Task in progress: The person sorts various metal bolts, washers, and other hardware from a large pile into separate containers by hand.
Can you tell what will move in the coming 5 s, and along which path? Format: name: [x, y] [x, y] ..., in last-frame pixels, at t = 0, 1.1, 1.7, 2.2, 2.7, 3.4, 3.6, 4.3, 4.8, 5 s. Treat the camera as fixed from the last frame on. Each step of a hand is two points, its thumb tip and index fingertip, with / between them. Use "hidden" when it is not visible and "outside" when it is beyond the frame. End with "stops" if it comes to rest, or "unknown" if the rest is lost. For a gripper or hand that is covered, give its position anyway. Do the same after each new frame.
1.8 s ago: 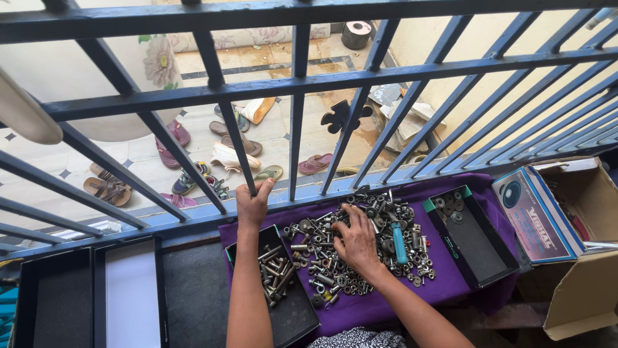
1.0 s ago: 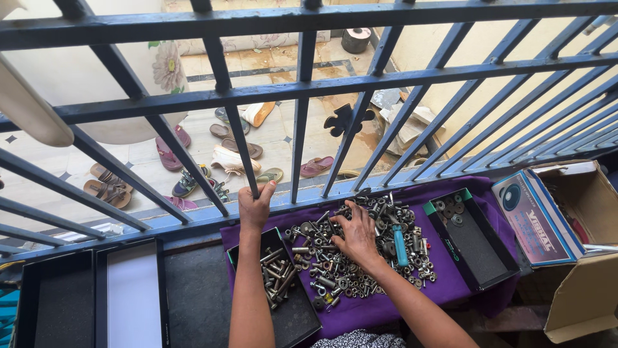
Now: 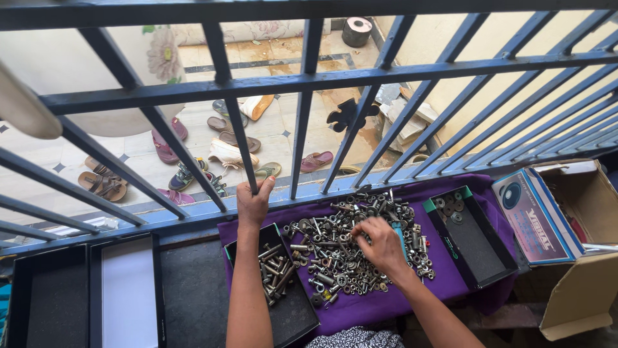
teal-handled screwdriver: [398, 232] [398, 232] [398, 232] [398, 232] [369, 230] [310, 245] stops
left hand: [271, 177]/[268, 198] [269, 177]/[268, 197] [269, 177]/[268, 197] [265, 179]/[262, 197] [257, 187]/[260, 200] [263, 183]/[266, 194] stops
right hand: [358, 236]/[356, 236] [374, 233]/[371, 227] [348, 236]/[346, 220] [417, 238]/[423, 230] [357, 242]/[361, 220] [376, 255]/[374, 244] [368, 251]/[371, 235] [367, 267]/[369, 264] [364, 254]/[359, 258] [364, 251]/[356, 252]

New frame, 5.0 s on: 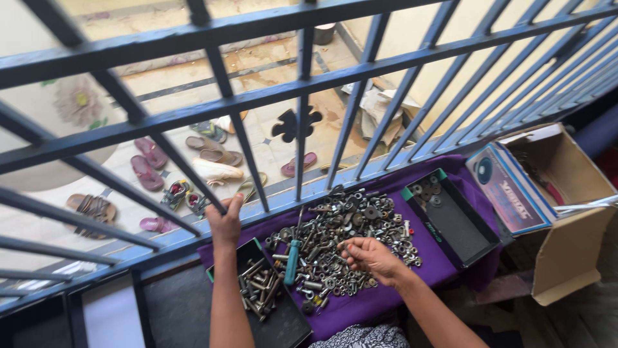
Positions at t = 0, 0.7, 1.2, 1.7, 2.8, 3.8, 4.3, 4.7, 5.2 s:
silver hex bolt: [342, 247] [271, 321] stops
short metal bolt: hidden hidden hidden hidden hidden hidden [312, 261] [325, 258] [298, 285]
right hand: [348, 246]/[341, 249] [343, 245]/[335, 238] [342, 250]/[339, 240] [353, 243]/[344, 232] [315, 286]/[288, 262] [316, 278]/[308, 261] [318, 272]/[311, 259] [330, 257]/[318, 253] [309, 284]/[297, 271]

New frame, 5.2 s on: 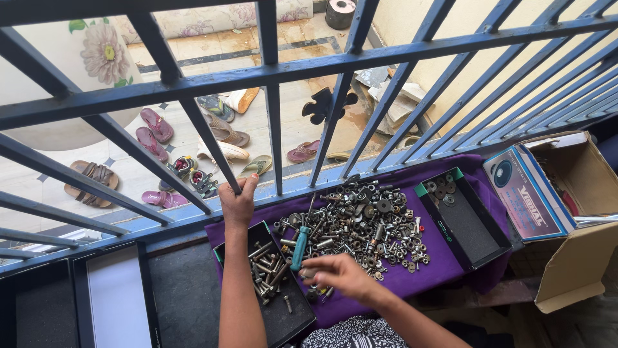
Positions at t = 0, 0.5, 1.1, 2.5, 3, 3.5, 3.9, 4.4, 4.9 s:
short shiny bolt: hidden [317, 260] [327, 250] hidden hidden hidden hidden hidden hidden
dark hex bolt: hidden hidden hidden hidden hidden [331, 252] [312, 264] [272, 308] [272, 308]
right hand: [316, 273]/[305, 259] [324, 269]/[317, 259] [331, 251]/[329, 250] [343, 236]/[335, 230] [313, 262]/[311, 251] [335, 251]/[327, 244] [325, 270]/[311, 259] [330, 267]/[315, 255] [331, 276]/[320, 261]

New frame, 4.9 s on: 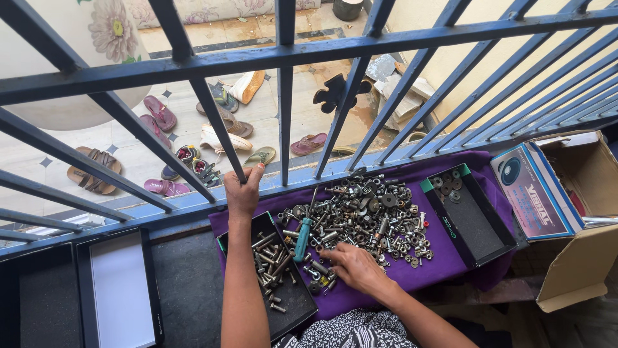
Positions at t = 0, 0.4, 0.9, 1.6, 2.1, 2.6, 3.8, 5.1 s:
right hand: [333, 269]/[323, 255] [359, 237]/[353, 224] [364, 257]/[362, 249] [375, 268]/[372, 265] [374, 258]/[374, 255] [366, 267]/[369, 258] [352, 254]/[340, 247] [407, 238]/[427, 222]

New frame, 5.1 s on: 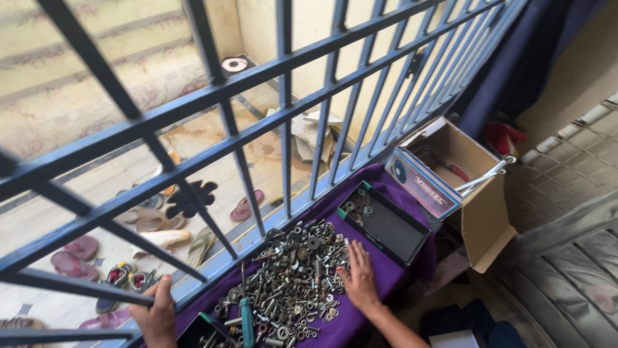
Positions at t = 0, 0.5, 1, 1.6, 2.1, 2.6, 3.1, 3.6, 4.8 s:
large dark washer: hidden hidden hidden hidden [319, 241] [334, 262] [332, 266] [322, 265] hidden
left hand: [166, 277]/[175, 289] [169, 276]/[178, 286] [161, 279]/[174, 288] [163, 278]/[175, 289] [168, 277]/[176, 284] [169, 276]/[180, 283] [165, 278]/[175, 295] [149, 271]/[148, 275] [212, 272]/[197, 273]
right hand: [338, 267]/[350, 242] [330, 261]/[332, 247] [321, 261]/[321, 249] [323, 264]/[325, 243] [322, 248]/[316, 237] [326, 267]/[333, 253] [322, 266]/[330, 250] [315, 271]/[322, 255] [316, 265]/[321, 254]

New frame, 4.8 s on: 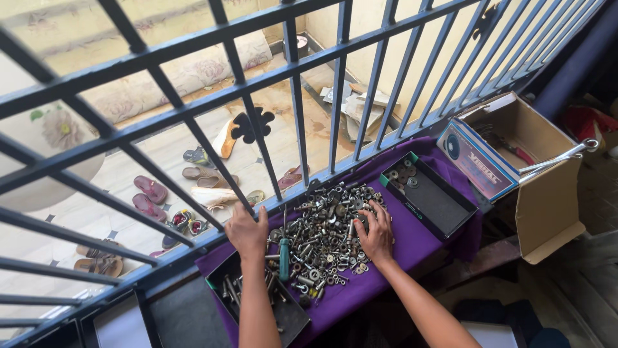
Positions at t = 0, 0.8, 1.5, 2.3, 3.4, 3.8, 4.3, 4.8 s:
left hand: [262, 207]/[249, 206] [272, 216]/[240, 206] [269, 225]/[242, 207] [267, 226]/[240, 206] [265, 225]/[242, 206] [268, 227]/[243, 206] [267, 227]/[242, 206] [262, 225]/[244, 206]
right hand: [355, 220]/[362, 212] [332, 207]/[333, 185] [320, 209]/[316, 171] [318, 213]/[316, 172] [317, 214]/[318, 172] [314, 216]/[318, 172] [316, 217]/[319, 172] [316, 209]/[319, 172]

